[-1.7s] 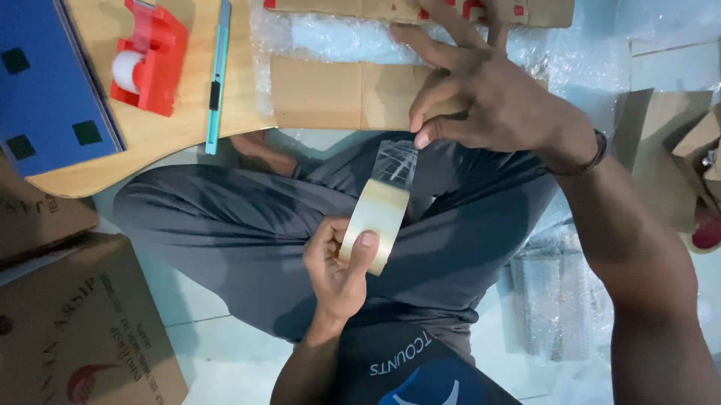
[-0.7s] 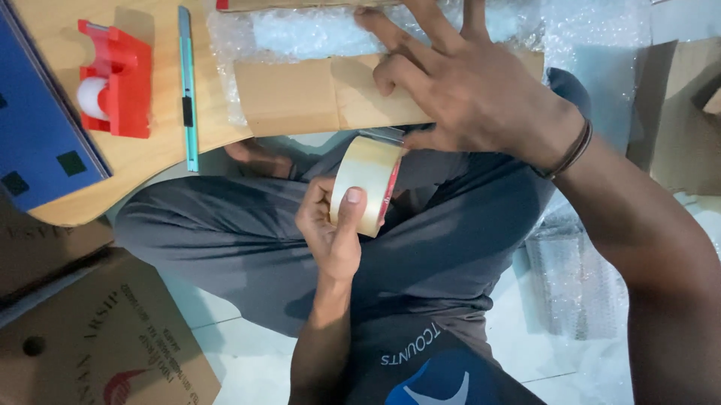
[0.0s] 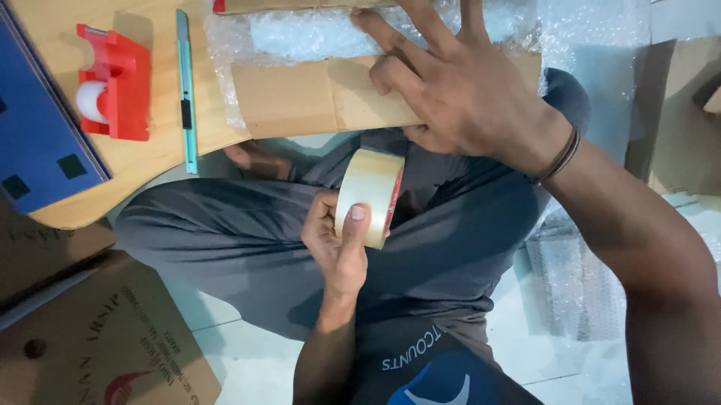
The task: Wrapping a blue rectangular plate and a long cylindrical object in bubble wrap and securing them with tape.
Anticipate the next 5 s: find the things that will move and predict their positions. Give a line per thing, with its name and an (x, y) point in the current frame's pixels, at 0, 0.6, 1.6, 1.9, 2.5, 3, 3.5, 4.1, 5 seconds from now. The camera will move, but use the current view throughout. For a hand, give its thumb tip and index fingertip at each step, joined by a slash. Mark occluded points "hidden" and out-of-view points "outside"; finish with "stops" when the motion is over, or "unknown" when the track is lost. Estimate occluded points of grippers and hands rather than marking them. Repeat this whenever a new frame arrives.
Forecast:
roll of clear packing tape: (370, 196) (370, 200) (362, 165) (366, 149) (370, 139) (373, 138) (388, 110) (421, 109) (423, 94)
cardboard and bubble wrap package: (381, 49) (378, 50) (380, 51) (389, 48) (394, 48) (396, 48) (399, 54) (415, 81) (422, 95)
left hand: (359, 212)/(356, 210) (363, 213)/(359, 212) (344, 179)/(347, 141) (336, 146)/(346, 111) (339, 129)/(355, 98) (357, 180)/(347, 102) (344, 188)/(364, 105) (383, 73)/(395, 60) (379, 40)/(412, 8)
right hand: (418, 107)/(389, 68) (400, 122)/(384, 68) (409, 119)/(392, 78) (407, 136)/(398, 64) (381, 99)/(395, 60) (397, 112)/outside (416, 84)/outside (413, 132)/(434, 26) (414, 153)/(448, 94)

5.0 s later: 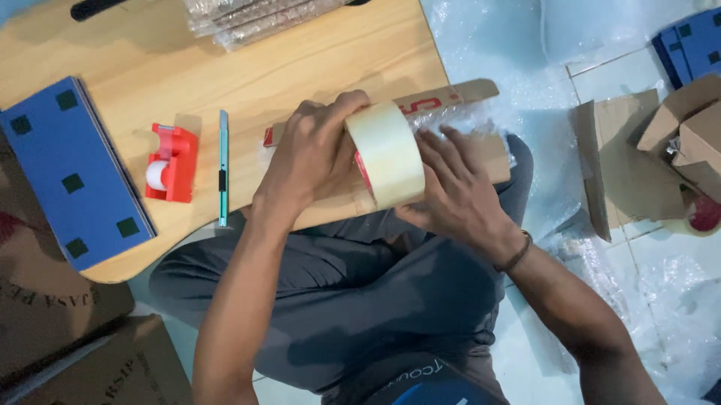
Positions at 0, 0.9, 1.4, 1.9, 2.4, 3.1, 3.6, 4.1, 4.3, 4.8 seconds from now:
roll of clear packing tape: (385, 155) (389, 158) (396, 155) (390, 135) (387, 124) (383, 114) (394, 168) (406, 218) (402, 225) (381, 225)
cardboard and bubble wrap package: (389, 154) (385, 157) (390, 158) (391, 164) (391, 166) (389, 183) (402, 251) (418, 283) (418, 278) (429, 280)
left hand: (349, 121)/(368, 101) (354, 129)/(371, 111) (358, 138)/(370, 110) (355, 117)/(370, 88) (357, 105)/(374, 72) (357, 86)/(369, 63) (367, 139)/(391, 109) (390, 213)/(419, 171) (382, 215)/(419, 187) (370, 215)/(394, 193)
right hand: (390, 198)/(407, 152) (391, 201)/(426, 190) (390, 185)/(395, 115) (400, 191)/(409, 124) (420, 167)/(415, 127) (427, 185)/(421, 142) (446, 244)/(442, 215) (461, 269)/(457, 248) (461, 267)/(450, 248) (458, 269)/(447, 258)

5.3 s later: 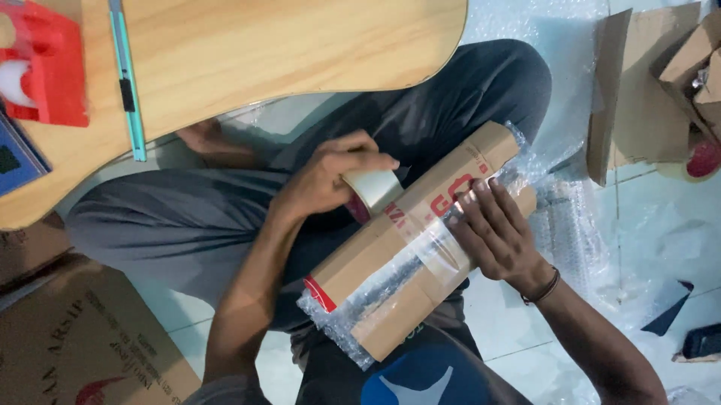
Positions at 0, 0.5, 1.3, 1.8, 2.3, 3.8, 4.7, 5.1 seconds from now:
roll of clear packing tape: (372, 190) (372, 192) (361, 198) (354, 198) hidden (349, 204) (338, 218) (339, 226)
cardboard and bubble wrap package: (418, 243) (405, 244) (405, 246) (403, 250) (389, 258) (405, 254) (427, 243) (469, 237)
left hand: (372, 180)/(395, 167) (372, 188)/(399, 168) (380, 206)/(390, 179) (382, 219)/(388, 172) (372, 237)/(397, 199) (373, 230)/(392, 208) (349, 242)/(343, 208) (347, 263)/(360, 237)
right hand: (452, 223)/(447, 219) (439, 224)/(419, 229) (432, 257)/(427, 258) (433, 260)/(422, 241) (426, 254)/(406, 241) (420, 261)/(431, 272) (416, 240)/(429, 237) (455, 235)/(461, 230)

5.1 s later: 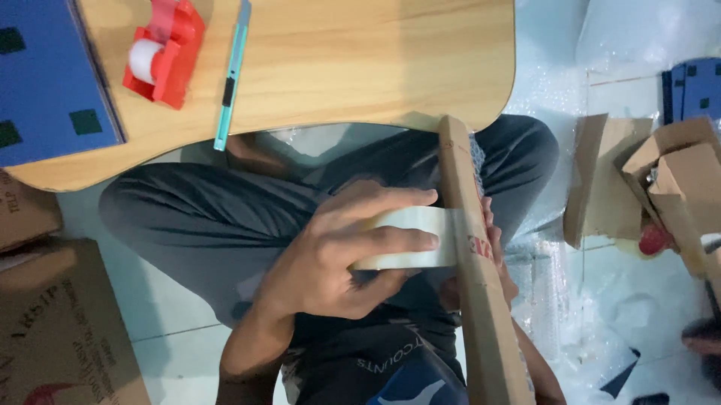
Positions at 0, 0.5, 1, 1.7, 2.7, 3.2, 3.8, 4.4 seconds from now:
roll of clear packing tape: (397, 237) (409, 237) (400, 244) (409, 255) (394, 246) (394, 242) (393, 214) (393, 214)
cardboard and bubble wrap package: (484, 270) (475, 257) (460, 268) (459, 262) (440, 280) (444, 281) (449, 273) (448, 268)
teal utility knife: (232, 77) (232, 77) (261, 93) (419, 199) (435, 167) (438, 165) (390, 232) (386, 258)
left hand: (405, 271)/(432, 246) (411, 271)/(418, 191) (271, 134)/(256, 102) (389, 222)/(402, 220) (403, 193)/(406, 187) (409, 182)/(418, 174) (364, 257)/(364, 243) (370, 270)/(366, 267)
right hand: (467, 268)/(482, 261) (475, 274)/(475, 266) (443, 267)/(467, 278) (463, 278)/(458, 284) (428, 246)/(454, 231) (418, 269)/(424, 249) (431, 270)/(448, 222) (429, 270)/(458, 217)

